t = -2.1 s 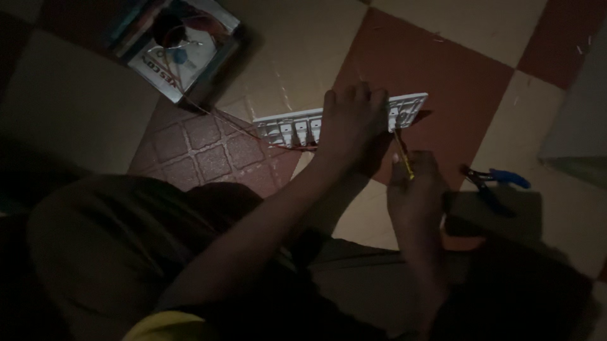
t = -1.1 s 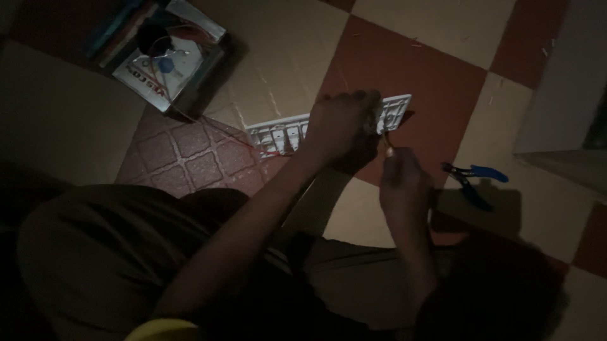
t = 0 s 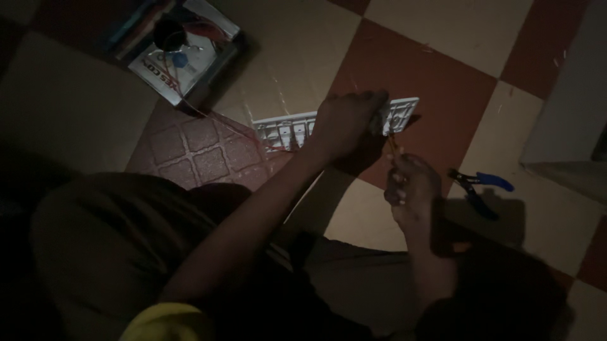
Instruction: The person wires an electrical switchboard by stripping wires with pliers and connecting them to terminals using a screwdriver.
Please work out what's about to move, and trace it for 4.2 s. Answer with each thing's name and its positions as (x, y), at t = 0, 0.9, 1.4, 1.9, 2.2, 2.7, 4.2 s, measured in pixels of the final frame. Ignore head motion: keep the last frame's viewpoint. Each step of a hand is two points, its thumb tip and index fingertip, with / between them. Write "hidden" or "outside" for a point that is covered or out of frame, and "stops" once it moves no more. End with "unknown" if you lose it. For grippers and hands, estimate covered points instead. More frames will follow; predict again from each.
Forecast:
white switchboard panel: (334, 125) (328, 122) (374, 64) (364, 75) stops
yellow screwdriver: (395, 152) (417, 176) stops
blue-handled wire stripper pliers: (478, 189) (478, 189) (478, 189) (478, 189) (472, 169) (364, 199) (325, 211)
red electrical wire: (232, 130) (242, 125) (274, 111) (296, 142) (288, 143) (279, 147) (226, 118)
left hand: (377, 126)/(383, 95) (364, 110)/(366, 102) (360, 125)/(353, 114) (273, 154)/(272, 155) (288, 151)/(267, 155) (269, 141)/(258, 139) (309, 104)/(308, 103)
right hand: (398, 149)/(388, 156) (380, 133)/(381, 117) (395, 118)/(407, 114) (432, 115)/(444, 110) (464, 182)/(489, 151) (359, 172)/(363, 175) (325, 214)/(320, 203)

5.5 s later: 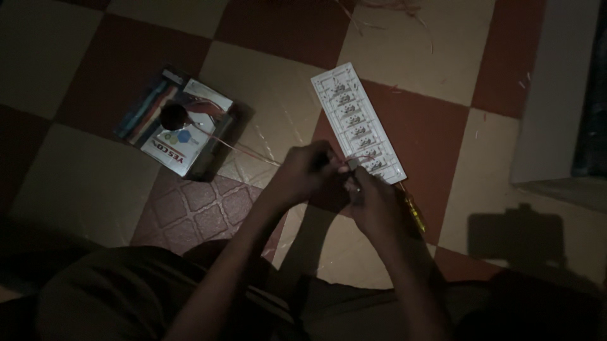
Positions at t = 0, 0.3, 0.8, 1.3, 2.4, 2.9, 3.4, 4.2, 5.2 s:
blue-handled wire stripper pliers: (356, 180) (358, 179) (434, 158) (443, 180) stops
red electrical wire: (270, 161) (271, 159) (269, 156) (270, 156) (271, 155) (270, 157) (268, 157) (269, 160) (280, 169)
left hand: (345, 171)/(331, 164) (347, 168)/(329, 165) (345, 156)/(341, 141) (339, 163)/(343, 153) (334, 166)/(342, 156) (336, 165)/(343, 156) (337, 165)/(342, 153) (344, 170)/(344, 155) (348, 171)/(341, 169)
right hand: (353, 186)/(348, 166) (352, 181)/(356, 171) (422, 170)/(446, 165) (351, 164)/(359, 158) (371, 160)/(355, 175) (368, 162)/(352, 171) (369, 162)/(354, 174) (371, 170)/(363, 165) (357, 175)/(361, 167)

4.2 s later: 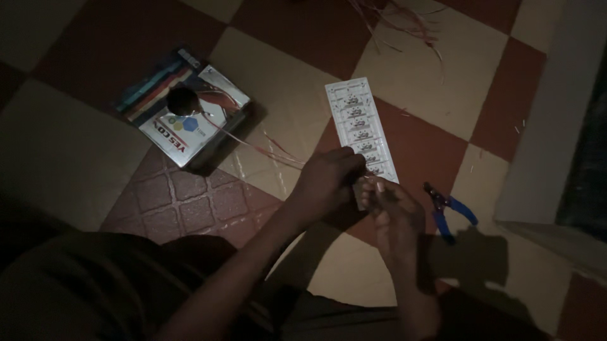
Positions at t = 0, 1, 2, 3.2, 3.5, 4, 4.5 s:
white switchboard panel: (361, 135) (361, 135) (353, 147) (355, 148) (355, 148) (356, 145) (361, 144)
blue-handled wire stripper pliers: (446, 207) (446, 207) (431, 190) (444, 203) stops
red electrical wire: (280, 159) (285, 169) (278, 156) (285, 156) (284, 156) (287, 154) (291, 153)
left hand: (357, 182)/(359, 167) (356, 182)/(348, 179) (349, 164)/(349, 158) (350, 173)/(353, 165) (349, 171)/(350, 166) (358, 166)/(356, 162) (356, 167)/(356, 162)
right hand: (381, 185)/(371, 178) (364, 188)/(370, 181) (430, 197)/(437, 196) (370, 210)/(384, 197) (377, 209)/(386, 195) (368, 207)/(380, 194) (366, 207)/(376, 191)

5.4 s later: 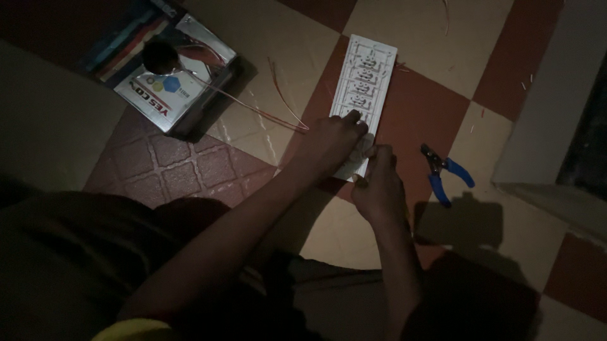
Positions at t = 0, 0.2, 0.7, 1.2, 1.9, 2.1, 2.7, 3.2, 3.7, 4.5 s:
yellow screwdriver: (408, 218) (404, 205) (395, 175) (404, 143) (365, 125) (358, 120) (315, 107) (317, 112) (301, 112) (298, 119)
red electrical wire: (280, 121) (279, 122) (277, 123) (260, 122) (250, 116) (249, 114) (248, 116) (251, 117) (249, 117) (246, 115)
right hand: (355, 177)/(371, 154) (355, 178)/(374, 155) (380, 169)/(403, 149) (422, 151)/(448, 133) (404, 135)/(428, 119) (398, 135)/(417, 121) (375, 121)/(385, 111) (375, 125)/(389, 114) (366, 127)/(380, 117) (358, 123)/(383, 91)

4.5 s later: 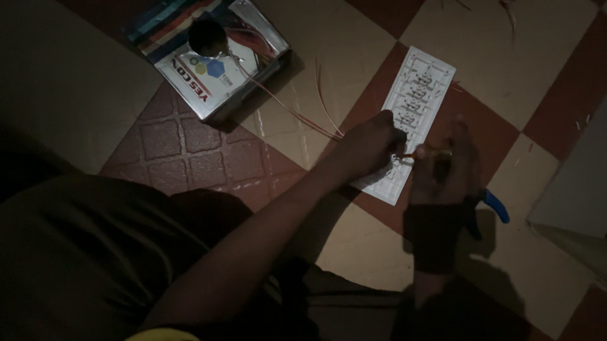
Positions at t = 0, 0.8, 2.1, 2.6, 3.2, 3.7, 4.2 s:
white switchboard panel: (403, 125) (401, 126) (402, 129) (402, 123) (416, 119) (426, 105) (426, 104)
yellow screwdriver: (424, 155) (408, 157) (406, 163) (406, 156) (421, 171) (415, 159) (419, 167)
red electrical wire: (305, 120) (305, 124) (292, 119) (292, 110) stops
left hand: (393, 151)/(399, 148) (395, 150)/(396, 146) (398, 135)/(397, 134) (402, 177)/(372, 159) (390, 161)/(380, 138) (377, 145)/(382, 118) (376, 145)/(384, 114)
right hand: (419, 148)/(456, 120) (409, 157)/(429, 142) (410, 172)/(421, 144) (430, 163)/(436, 154) (417, 172)/(434, 166) (418, 170)/(435, 154) (424, 173)/(445, 169)

